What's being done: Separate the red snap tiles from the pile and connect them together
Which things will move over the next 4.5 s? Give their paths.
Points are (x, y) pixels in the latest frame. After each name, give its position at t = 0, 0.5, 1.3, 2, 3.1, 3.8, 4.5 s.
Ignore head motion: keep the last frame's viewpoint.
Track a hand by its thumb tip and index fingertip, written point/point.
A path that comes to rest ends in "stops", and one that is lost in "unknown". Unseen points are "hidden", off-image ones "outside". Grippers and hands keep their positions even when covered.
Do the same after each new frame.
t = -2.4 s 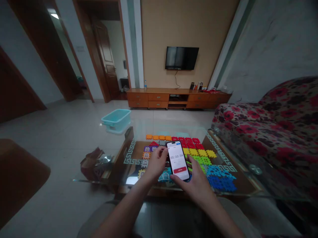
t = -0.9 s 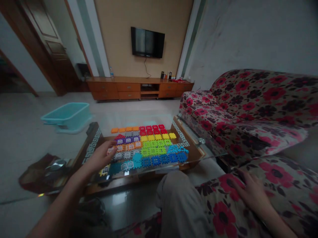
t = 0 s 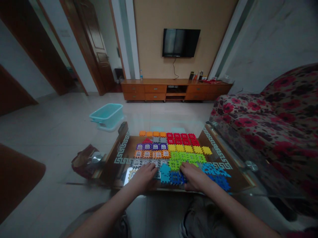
dark blue snap tile: (175, 177) (166, 161) (140, 151) (113, 146) (95, 143) stops
yellow snap tile: (172, 148) (172, 148) (172, 148) (172, 148) hidden (168, 146) (137, 149)
left hand: (154, 181)/(160, 171) (149, 180)/(152, 159) (139, 170)/(136, 150) (129, 155)/(124, 145) (160, 187)/(163, 162) (163, 183)/(165, 160) (150, 167)/(151, 157)
right hand: (188, 186)/(182, 173) (166, 167)/(163, 158) (148, 149)/(152, 142) (138, 140)/(137, 137) (167, 149)/(169, 143) (168, 148)/(169, 142) (143, 140)/(145, 137)

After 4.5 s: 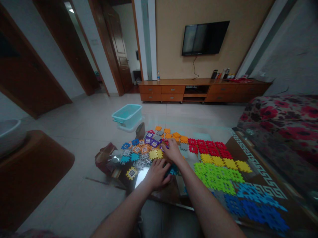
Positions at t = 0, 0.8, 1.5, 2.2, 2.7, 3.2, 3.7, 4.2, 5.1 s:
teal snap tile: (173, 170) (161, 161) (161, 161) (167, 164) (166, 162) (134, 146) stops
orange tile with white window: (185, 162) (185, 162) (185, 162) (182, 158) (180, 156) hidden hidden hidden hidden
red snap tile: hidden hidden hidden (192, 142) (192, 142) (192, 142) (192, 142) (182, 143) (158, 137)
yellow snap tile: (156, 154) (141, 148) (142, 146) (142, 146) (142, 146) (142, 146) (142, 146) (142, 146) hidden
left hand: (171, 176)/(172, 165) (150, 158)/(148, 146) (143, 160)/(133, 152) (163, 173)/(165, 155) (166, 167)/(170, 154) (136, 146)/(130, 138) (173, 164)/(176, 153) (180, 144)/(176, 141) (136, 136)/(133, 131)
right hand: (163, 145)/(164, 141) (155, 138)/(156, 135) (160, 140)/(164, 136) (170, 174)/(171, 154) (181, 163)/(179, 157) (159, 141)/(160, 134) (194, 155)/(191, 144) (180, 151)/(179, 142) (169, 140)/(167, 128)

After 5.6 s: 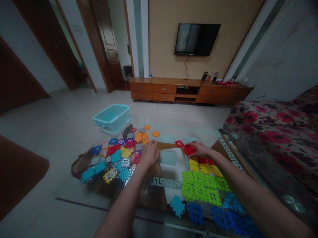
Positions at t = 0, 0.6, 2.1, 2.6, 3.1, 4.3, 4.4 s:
red snap tile: hidden (180, 149) (174, 148) (153, 141) (141, 141) hidden hidden
red snap tile: hidden hidden hidden (199, 163) (199, 163) (192, 159) (184, 157)
yellow snap tile: (193, 164) (193, 164) (167, 151) (133, 137) hidden hidden hidden
left hand: (159, 151)/(159, 142) (175, 162)/(176, 153) (166, 156)/(168, 152) (137, 139)/(134, 135) (134, 137)/(135, 140) (154, 145)/(154, 143) (163, 152)/(161, 147)
right hand: (190, 158)/(186, 146) (180, 154)/(178, 145) (170, 154)/(171, 153) (146, 143)/(147, 144) (136, 145)/(138, 142) (189, 160)/(190, 157) (177, 156)/(180, 154)

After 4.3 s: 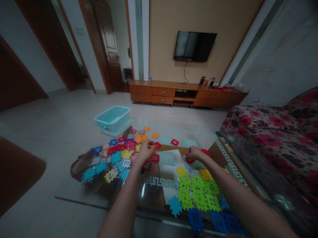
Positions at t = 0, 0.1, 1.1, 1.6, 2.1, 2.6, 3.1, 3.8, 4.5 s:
red snap tile: (175, 142) (175, 142) (175, 142) (175, 142) (175, 142) (175, 142) (165, 141) (151, 140) (152, 140)
red snap tile: (190, 159) (183, 157) (124, 141) hidden hidden hidden hidden hidden hidden
red snap tile: hidden hidden hidden (214, 166) (217, 167) (207, 151) hidden hidden hidden
bunch of green, yellow and blue tiles: (200, 193) (200, 193) (200, 193) (200, 193) (200, 193) (200, 193) (200, 193) (200, 193) (219, 197)
left hand: (154, 146)/(154, 144) (162, 152)/(161, 148) (127, 144)/(126, 143) (128, 146)/(121, 142) (132, 149)/(127, 145) (151, 158)/(149, 152) (164, 170)/(165, 160) (149, 158)/(150, 146) outside/(218, 202)
right hand: (187, 161)/(188, 158) (176, 157)/(179, 154) unknown

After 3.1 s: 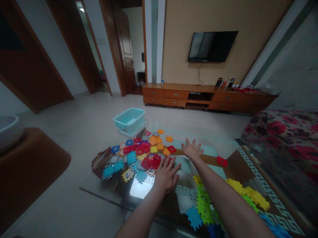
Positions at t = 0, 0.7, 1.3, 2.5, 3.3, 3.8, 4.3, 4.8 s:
red snap tile: (180, 146) (166, 143) stops
bunch of green, yellow and blue tiles: (224, 202) (224, 202) (243, 211) (182, 160) (177, 155) (173, 155) (175, 155) (177, 155)
dark blue snap tile: hidden hidden hidden hidden hidden hidden (220, 223) (210, 200)
left hand: (180, 176)/(181, 165) (164, 162)/(166, 149) outside/(247, 223) (195, 203)/(187, 173) (176, 175)/(178, 173) (181, 184)/(172, 164) (176, 176)/(173, 164) (175, 173)/(178, 167)
right hand: (182, 143)/(186, 139) (165, 133)/(162, 134) unknown

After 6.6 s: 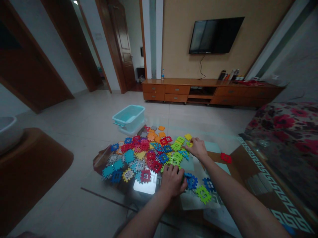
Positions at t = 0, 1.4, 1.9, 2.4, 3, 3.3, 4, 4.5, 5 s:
red snap tile: (226, 158) (226, 158) (226, 158) (216, 161) (203, 164) (206, 165) hidden hidden hidden
yellow snap tile: hidden (201, 154) (201, 154) (201, 154) (201, 154) (201, 154) (201, 154) (202, 162) (185, 169)
bunch of green, yellow and blue tiles: (176, 153) (175, 160) stops
left hand: (185, 179)/(182, 175) (133, 149)/(129, 146) (135, 149)/(131, 146) (138, 152)/(134, 147) (153, 162)/(154, 157) (158, 168)/(159, 163) (168, 176)/(168, 169) stops
right hand: (186, 145)/(190, 143) (177, 141)/(179, 138) (174, 134)/(174, 131) (212, 152)/(213, 148) (198, 165)/(197, 160) (200, 167)/(197, 160) (192, 171)/(191, 162) (203, 165)/(200, 159) (196, 171)/(195, 163)

